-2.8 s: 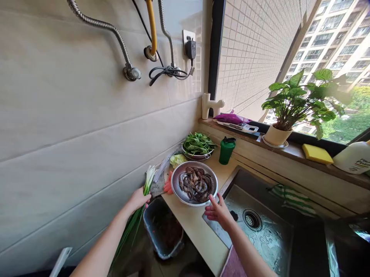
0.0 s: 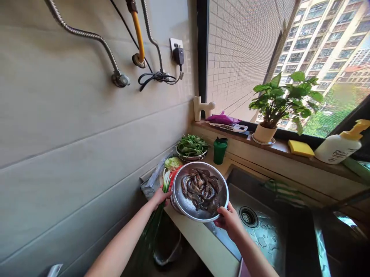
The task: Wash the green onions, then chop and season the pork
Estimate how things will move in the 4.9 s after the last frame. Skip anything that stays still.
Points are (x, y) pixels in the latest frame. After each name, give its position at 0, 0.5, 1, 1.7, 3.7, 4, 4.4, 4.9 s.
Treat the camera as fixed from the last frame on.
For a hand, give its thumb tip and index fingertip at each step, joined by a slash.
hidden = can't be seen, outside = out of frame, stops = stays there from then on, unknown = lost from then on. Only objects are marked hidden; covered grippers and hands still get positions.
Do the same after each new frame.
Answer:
bunch of green onions: (158, 208) (159, 175) (172, 184) (161, 182) hidden hidden hidden hidden
metal colander of shrimp: (200, 191) (188, 193) stops
left hand: (174, 189)/(171, 189) (174, 171)/(170, 168) (192, 181)/(191, 176) (180, 179)/(182, 174) unknown
right hand: (217, 210)/(218, 202) (202, 207)/(203, 198) (206, 212)/(207, 214) (222, 231)/(222, 235) unknown

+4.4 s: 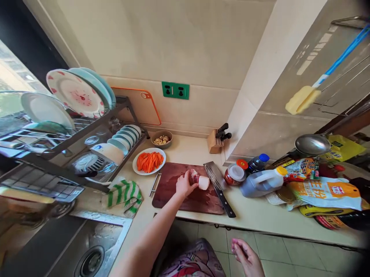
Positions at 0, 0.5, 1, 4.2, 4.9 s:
pork piece with white fat: (203, 182) (208, 185) (196, 185) outside outside
left hand: (198, 187)/(190, 174) (213, 193)/(206, 182) (204, 187)/(197, 183) outside outside
right hand: (236, 247)/(232, 245) (237, 209)/(232, 211) unknown

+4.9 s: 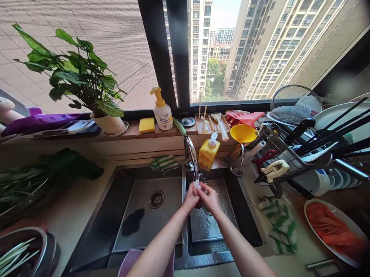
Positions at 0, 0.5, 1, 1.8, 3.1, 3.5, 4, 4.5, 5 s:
pork piece with white fat: (198, 192) (198, 200) (199, 198) (213, 193) (210, 199) (238, 215) (290, 245) outside outside
green and white striped cloth: (280, 223) (280, 223) (280, 223) (276, 216) stops
left hand: (204, 193)/(199, 186) (207, 192)/(202, 187) (206, 199)/(202, 197) (222, 204)/(212, 186) (216, 205)/(213, 199) unknown
right hand: (199, 190)/(199, 185) (194, 175)/(189, 163) (212, 201)/(209, 188) (286, 229)/(285, 228) outside outside outside outside unknown

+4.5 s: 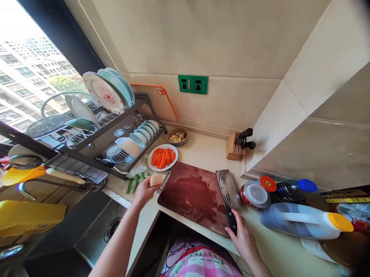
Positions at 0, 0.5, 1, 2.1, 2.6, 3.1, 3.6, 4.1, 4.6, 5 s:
pork piece with white fat: (156, 180) (192, 178) (199, 186) (199, 184) stops
black-handled cleaver: (227, 198) (228, 198) (222, 205) (205, 202) (202, 199) (203, 195) (207, 193) (205, 187) (206, 180) (207, 180)
left hand: (168, 183)/(166, 177) (191, 180)/(191, 176) (200, 189)/(200, 184) (199, 185)/(201, 184) (198, 184)/(200, 182) (198, 183)/(200, 181) (200, 183)/(202, 182) stops
right hand: (230, 226)/(232, 211) (232, 226)/(235, 211) (224, 233)/(226, 222) (204, 230)/(208, 220) (202, 229)/(203, 219) (204, 225)/(203, 218) (206, 219)/(206, 213) (204, 210)/(205, 207) (204, 206)/(205, 202) (205, 204)/(206, 202)

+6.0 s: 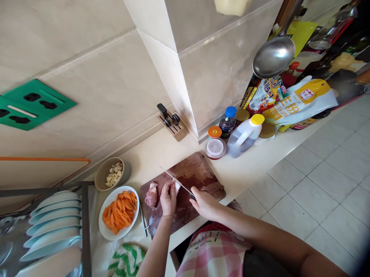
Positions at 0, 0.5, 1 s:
black-handled cleaver: (178, 182) (171, 175) (198, 192)
right hand: (190, 198)/(191, 195) (183, 193)/(184, 190) (216, 210)/(215, 207)

